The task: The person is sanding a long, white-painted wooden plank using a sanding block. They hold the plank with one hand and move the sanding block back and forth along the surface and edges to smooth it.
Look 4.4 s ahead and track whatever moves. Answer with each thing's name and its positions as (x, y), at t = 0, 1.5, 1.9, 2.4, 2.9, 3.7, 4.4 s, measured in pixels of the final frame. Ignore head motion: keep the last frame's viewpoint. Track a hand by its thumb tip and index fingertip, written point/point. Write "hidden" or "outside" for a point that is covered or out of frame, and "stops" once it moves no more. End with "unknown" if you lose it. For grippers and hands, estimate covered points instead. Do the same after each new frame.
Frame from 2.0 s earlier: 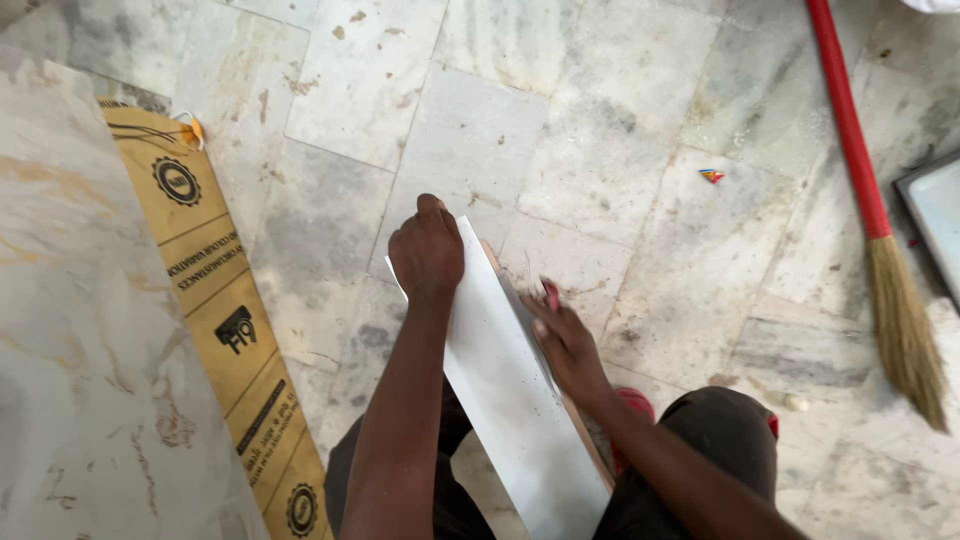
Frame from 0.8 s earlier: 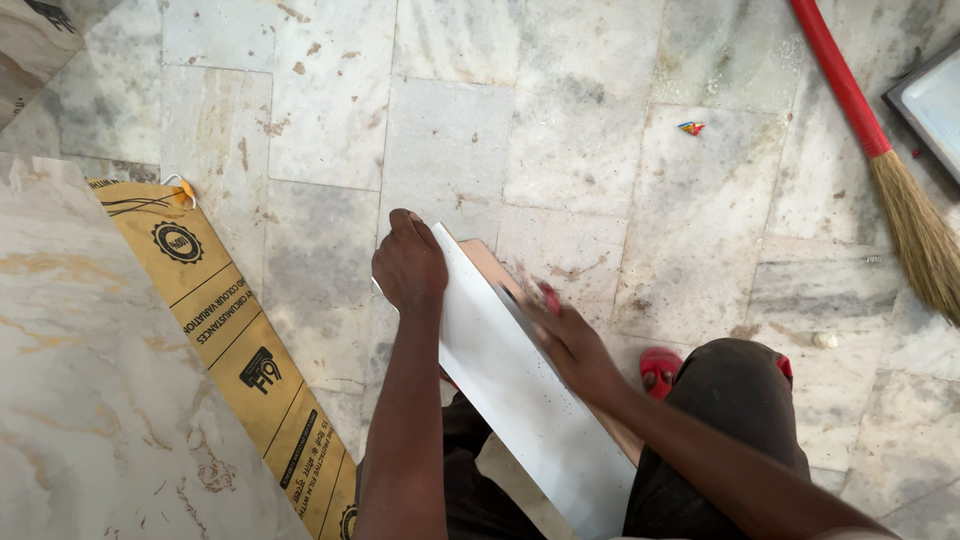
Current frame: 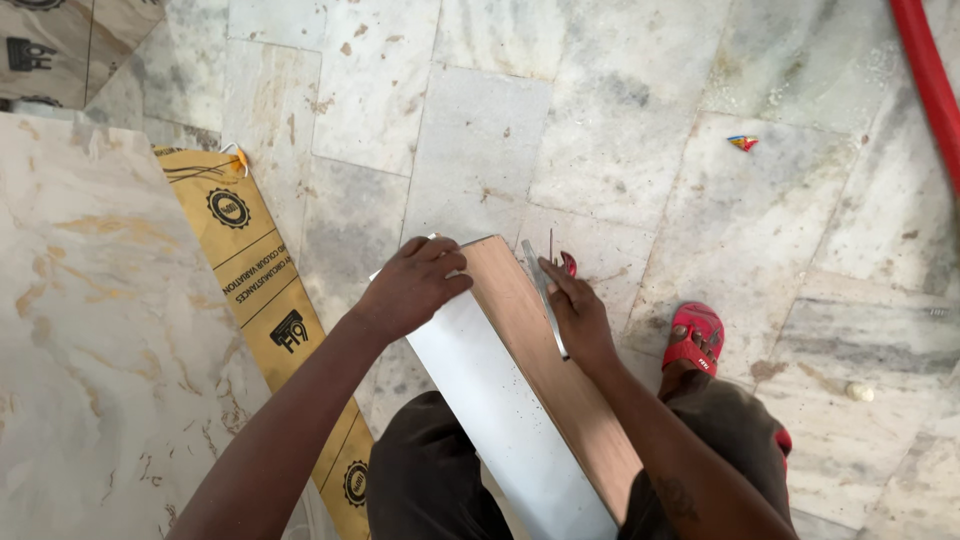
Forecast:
metal hand plane with red knob: (549, 297) (488, 247) (511, 271) (559, 332) (497, 243) (505, 265) (630, 428)
left hand: (444, 288)/(459, 284) (451, 267)/(426, 231) (450, 267)/(424, 231) (451, 265)/(429, 228) (469, 281)/(447, 243) (476, 281)/(460, 244) (487, 298)/(465, 261)
right hand: (550, 288)/(545, 262) (484, 240)/(479, 213) (511, 267)/(504, 244) (562, 329)/(552, 299) (497, 237)/(489, 210) (504, 260)/(497, 232) (622, 419)/(623, 381)

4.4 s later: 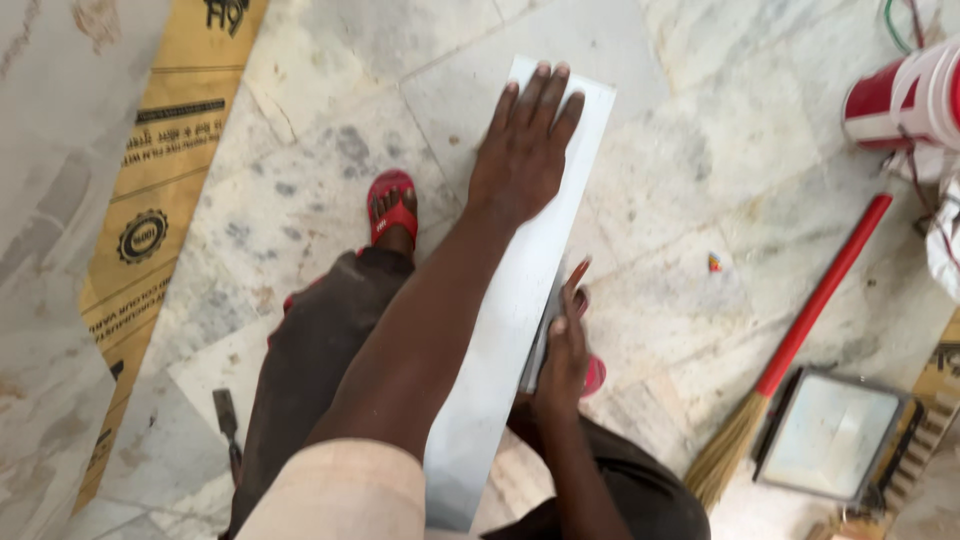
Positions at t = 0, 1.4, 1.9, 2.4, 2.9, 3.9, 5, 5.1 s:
metal hand plane with red knob: (549, 327) (662, 83) (589, 260) (623, 179) (589, 238) (634, 336) (548, 351) (563, 323)
left hand: (554, 141)/(574, 91) (581, 145)/(601, 94) (579, 134)/(600, 83) (573, 152)/(595, 96) (575, 139)/(596, 87) (477, 349)/(509, 324) (514, 317)/(604, 291) (519, 286)/(590, 259)
right hand: (562, 321)/(565, 293) (684, 75)/(692, 41) (604, 262)/(615, 230) (641, 174)/(649, 141) (603, 244)/(614, 213) (666, 343)/(674, 303) (591, 325)/(572, 274) (633, 304)/(592, 255)

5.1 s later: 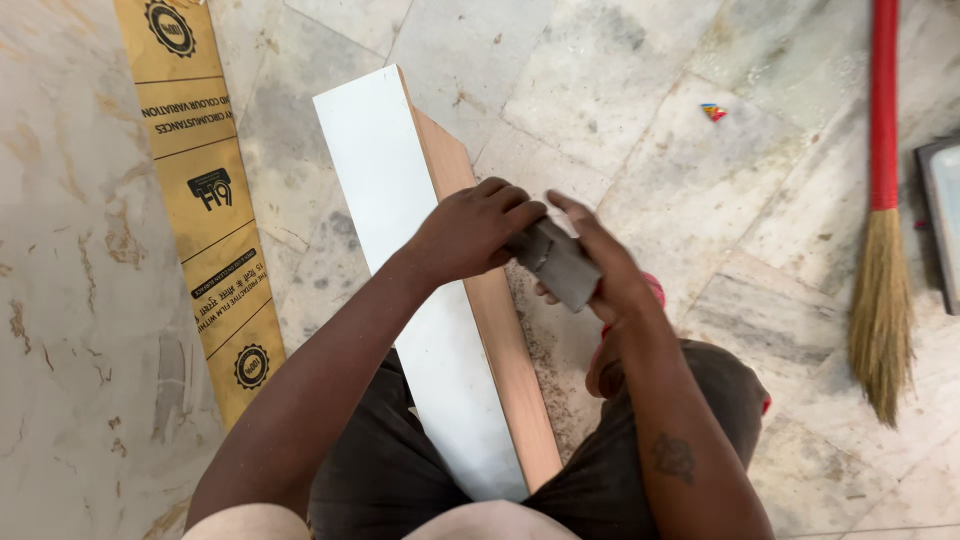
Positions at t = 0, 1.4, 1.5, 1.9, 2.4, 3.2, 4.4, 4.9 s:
metal hand plane with red knob: (552, 260) (501, 171) (498, 175) (489, 189) (489, 171) (490, 194) (488, 279) (510, 381)
left hand: (510, 251)/(542, 202) outside outside outside outside (433, 72)/(410, 40) (437, 253)/(410, 208) (453, 228)/(436, 179)
right hand: (579, 212)/(549, 199) (520, 147)/(505, 172) (517, 151)/(505, 179) (504, 162)/(497, 193) (503, 145)/(494, 180) (484, 188)/(495, 195) (500, 278)/(492, 269) (522, 384)/(529, 348)

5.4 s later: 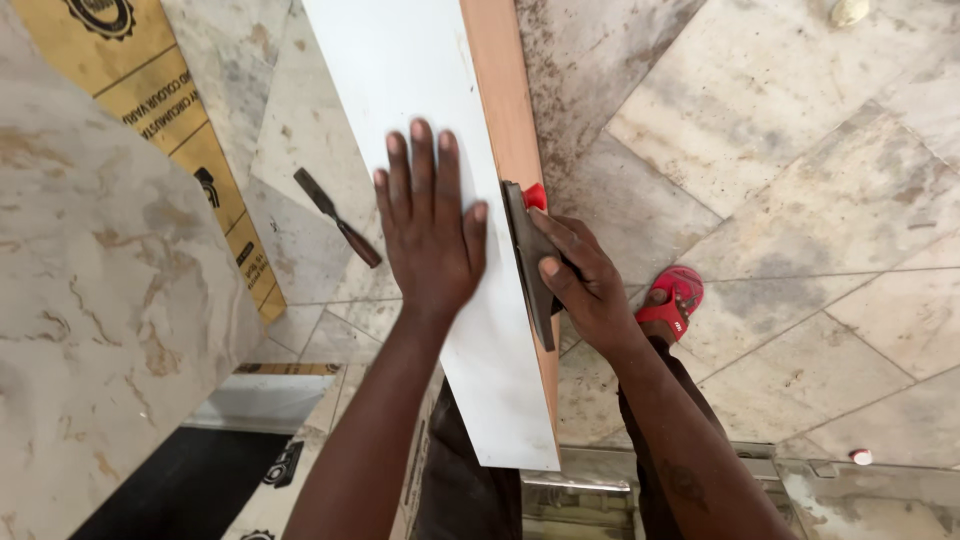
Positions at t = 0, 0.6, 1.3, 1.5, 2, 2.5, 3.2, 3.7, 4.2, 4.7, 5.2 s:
metal hand plane with red knob: (530, 262) (544, 316) outside (530, 146) outside (561, 285) outside (558, 290) outside (543, 125) (561, 192)
left hand: (473, 182)/(439, 121) (434, 97)/(417, 31) (447, 101)/(412, 33) (444, 84)/(412, 12) (453, 96)/(419, 21) (449, 87)/(415, 12) (458, 102)/(432, 31) (421, 9)/outside (421, 35)/outside (427, 35)/outside (437, 28)/outside
right hand: (542, 262)/(535, 214) (548, 326)/(548, 283) outside (535, 144)/(539, 104) outside (568, 291)/(563, 243) outside (564, 300)/(561, 256) outside (552, 126)/(554, 91) (567, 178)/(569, 147)

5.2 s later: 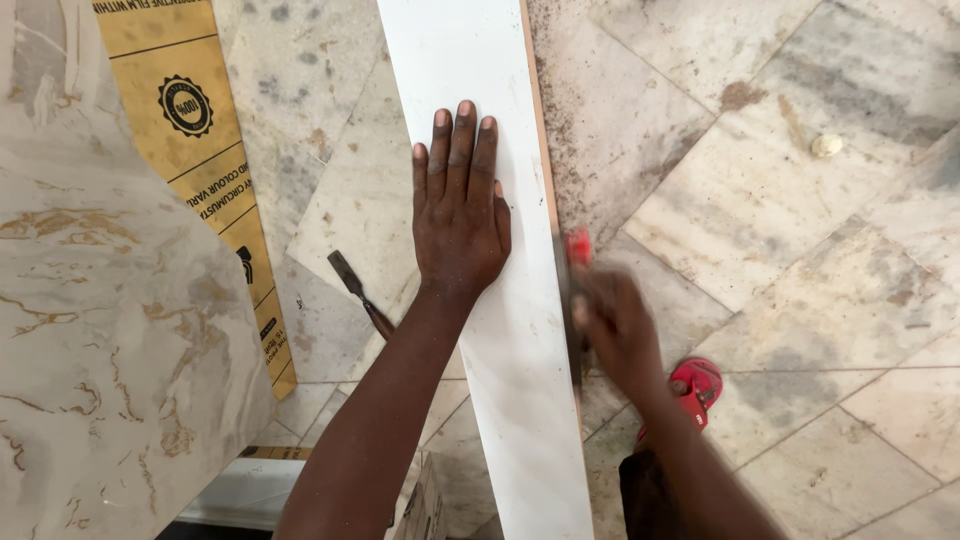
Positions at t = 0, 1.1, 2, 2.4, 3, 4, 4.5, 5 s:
metal hand plane with red knob: (571, 312) (564, 395) (566, 295) outside (581, 28) (660, 98) (652, 111) (593, 168)
left hand: (488, 183)/(485, 122) (483, 172)/(475, 116) (483, 171)/(469, 105) (485, 195)/(480, 132) (521, 190)/(510, 121) (536, 264)/(554, 231) (542, 272)/(554, 267) outside
right hand: (577, 302)/(579, 276) (571, 391)/(576, 354) (575, 293)/(578, 257) outside (590, 19)/outside (673, 89)/(700, 22) (667, 100)/(677, 40) (600, 170)/(605, 119)

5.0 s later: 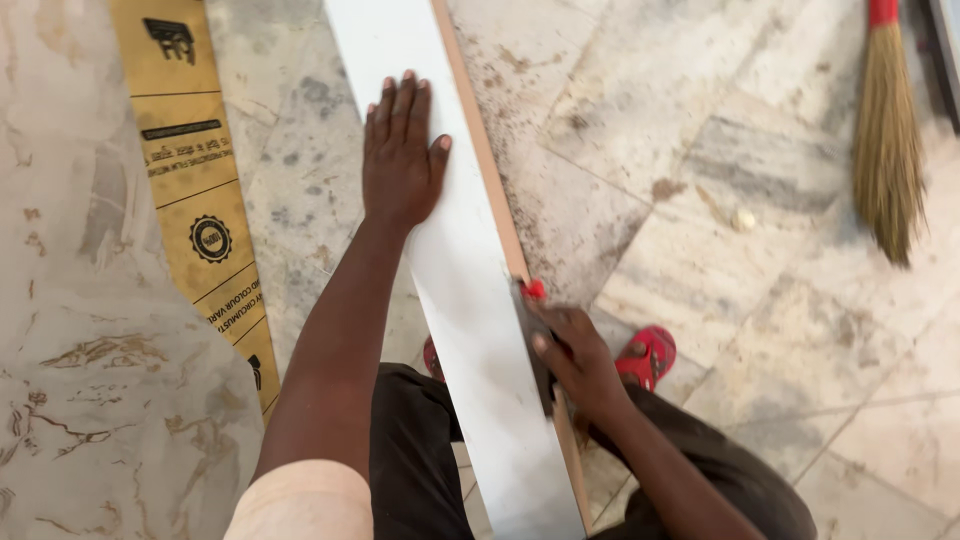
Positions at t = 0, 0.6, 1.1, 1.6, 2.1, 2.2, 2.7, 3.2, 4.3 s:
metal hand plane with red knob: (534, 342) (476, 157) (502, 203) (478, 142) (459, 77) (497, 181) (495, 170) outside (520, 237)
left hand: (442, 134)/(419, 85) (422, 121)/(389, 78) (414, 115)/(396, 67) (416, 116)/(392, 69) (417, 124)/(392, 73) (416, 121)/(390, 70) (418, 122)/(394, 73) (428, 119)/(405, 73) (425, 111)/(399, 66)
right hand: (539, 343)/(535, 306) (477, 144)/(474, 120) (508, 192)/(509, 175) (478, 124)/(474, 98) (456, 54)/(461, 39) (498, 163)/(501, 144) (495, 150)/(496, 139) outside (522, 220)/(521, 194)

